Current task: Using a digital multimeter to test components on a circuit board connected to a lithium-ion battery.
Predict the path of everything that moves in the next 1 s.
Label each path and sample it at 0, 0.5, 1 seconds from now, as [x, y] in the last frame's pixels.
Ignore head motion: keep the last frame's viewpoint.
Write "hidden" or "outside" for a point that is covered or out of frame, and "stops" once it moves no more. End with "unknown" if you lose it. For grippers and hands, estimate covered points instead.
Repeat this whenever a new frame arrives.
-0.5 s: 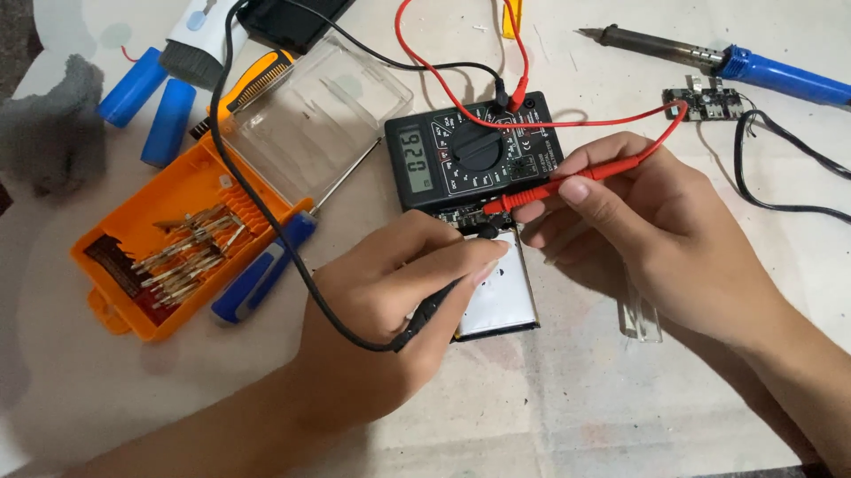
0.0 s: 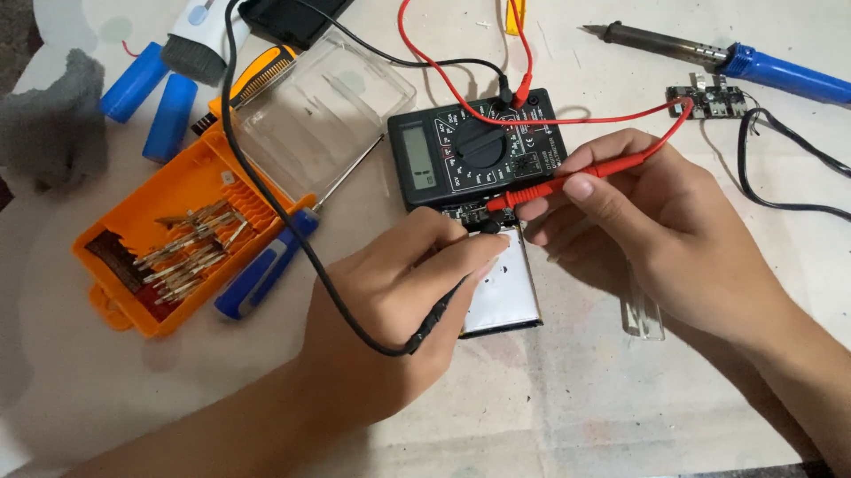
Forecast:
black multimeter probe: [441, 301] [444, 289] [434, 269]

